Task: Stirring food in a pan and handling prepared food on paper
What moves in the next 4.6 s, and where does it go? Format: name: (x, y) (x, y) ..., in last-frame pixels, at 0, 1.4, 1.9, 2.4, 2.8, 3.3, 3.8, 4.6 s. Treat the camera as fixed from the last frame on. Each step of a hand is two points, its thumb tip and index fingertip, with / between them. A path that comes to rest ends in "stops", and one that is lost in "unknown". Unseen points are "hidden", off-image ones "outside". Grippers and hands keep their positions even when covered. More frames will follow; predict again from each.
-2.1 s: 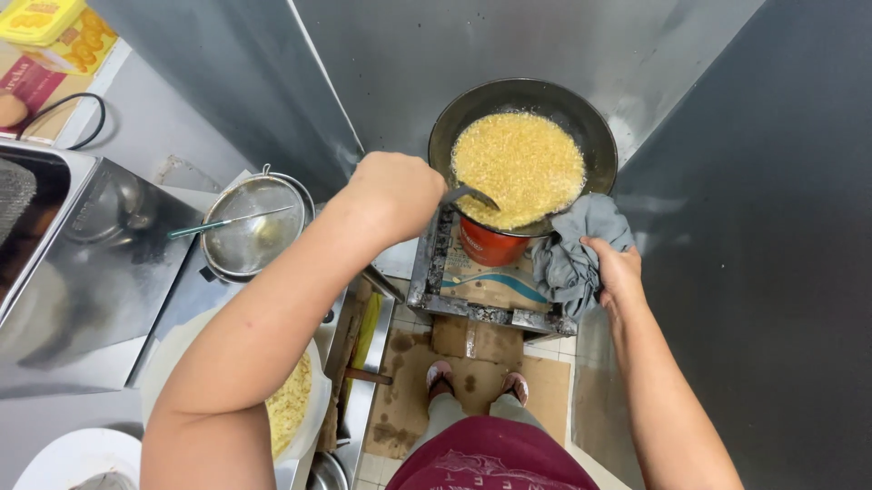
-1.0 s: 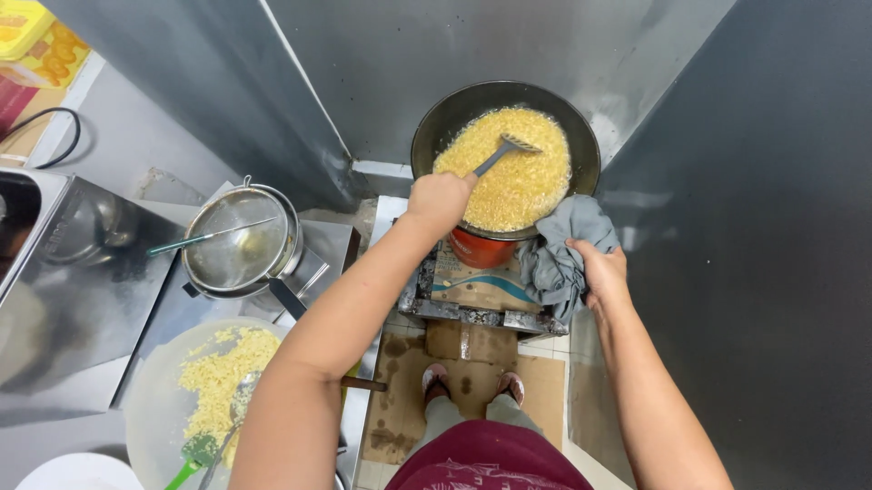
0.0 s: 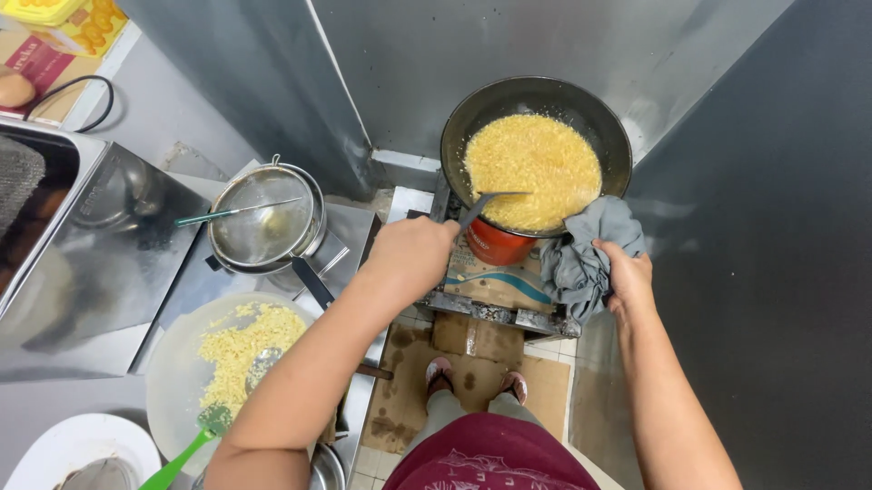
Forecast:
dark gray slotted spatula: (481, 203) (470, 133) (478, 171) (465, 194) (460, 196) (470, 206) (545, 214) (508, 162)
crumpled gray cloth: (589, 255) (590, 252) (615, 281) (595, 366) (581, 385) (563, 404) stops
left hand: (445, 243)/(445, 239) (424, 146)/(431, 149) (440, 242)/(446, 222) (436, 274)/(435, 252) (430, 277)/(430, 255) (429, 275)/(434, 253) (495, 255)/(506, 238) (478, 205)/(479, 196)
right hand: (591, 234)/(619, 237) (588, 233)/(621, 236) (635, 256)/(634, 269) (617, 350)/(601, 349) (604, 378)/(588, 372) (580, 391)/(566, 390) (581, 396)/(569, 394) (586, 398)/(571, 398)

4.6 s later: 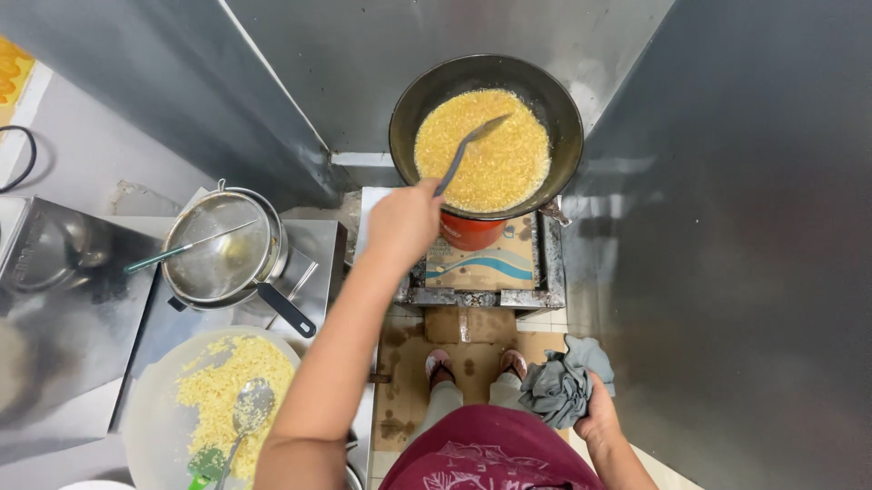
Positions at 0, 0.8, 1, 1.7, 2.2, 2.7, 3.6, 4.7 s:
dark gray slotted spatula: (461, 150) (453, 165) (457, 135) (457, 169) (423, 192) (426, 177) (470, 168) (446, 171)
left hand: (438, 199)/(438, 189) (397, 214)/(421, 194) (421, 175)/(429, 171) (411, 227)/(428, 207) (353, 241)/(384, 221) (370, 224)/(392, 206) (426, 222)/(443, 200) (390, 215)/(418, 195)

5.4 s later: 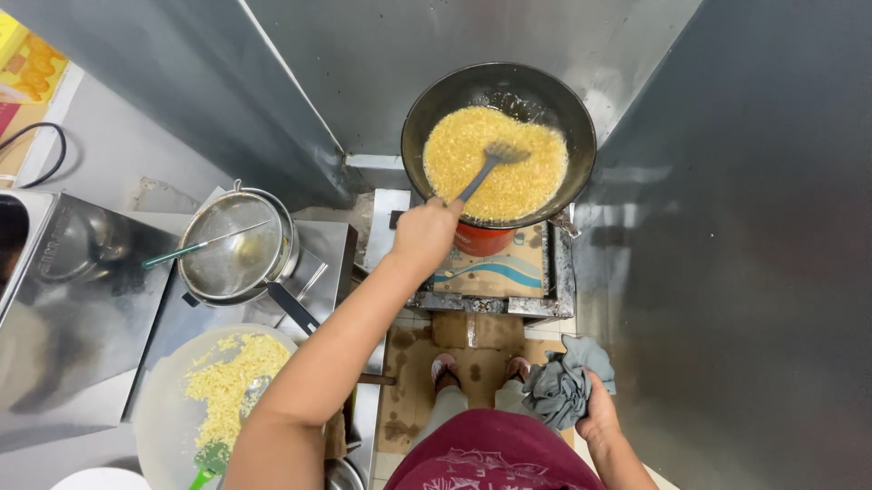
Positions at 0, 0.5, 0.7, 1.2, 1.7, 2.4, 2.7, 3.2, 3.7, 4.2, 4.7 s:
dark gray slotted spatula: (484, 171) (443, 202) (426, 206) (458, 163) (473, 155) (431, 200) (433, 202) (454, 128) (472, 185) (428, 206) (464, 179)
left hand: (436, 224)/(454, 203) (369, 244)/(406, 224) (344, 240)/(389, 228) (400, 208)/(428, 188) (437, 203)/(452, 183) (357, 241)/(396, 221) (363, 236)/(400, 221) (423, 178)/(429, 172) (411, 239)/(444, 209) (361, 247)/(392, 233) (415, 239)/(437, 210)

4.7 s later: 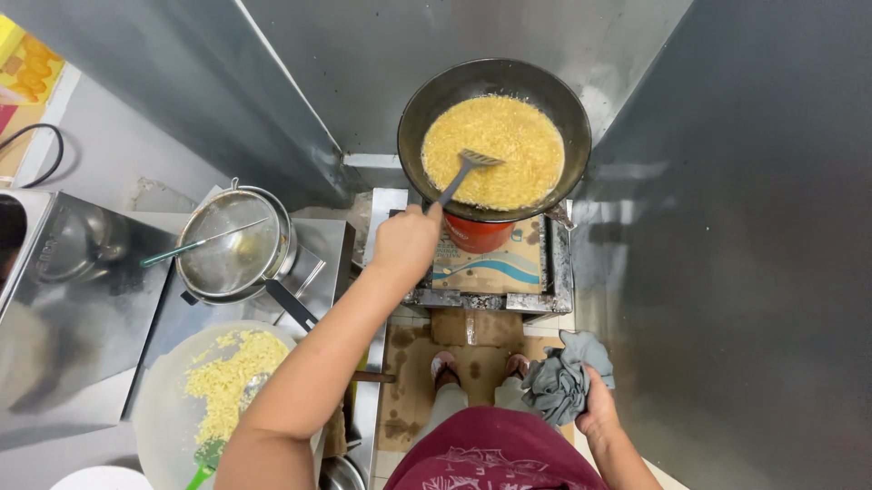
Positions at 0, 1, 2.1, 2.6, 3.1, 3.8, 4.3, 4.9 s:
dark gray slotted spatula: (461, 176) (450, 177) (471, 204) (473, 203) (475, 201) (468, 168) (471, 154) (420, 143)
left hand: (412, 236)/(434, 207) (424, 241)/(435, 216) (454, 259)/(456, 249) (456, 261)/(461, 257) (465, 256)/(463, 247) (449, 233)/(458, 204) (437, 207)/(453, 193) (401, 198)/(401, 179)

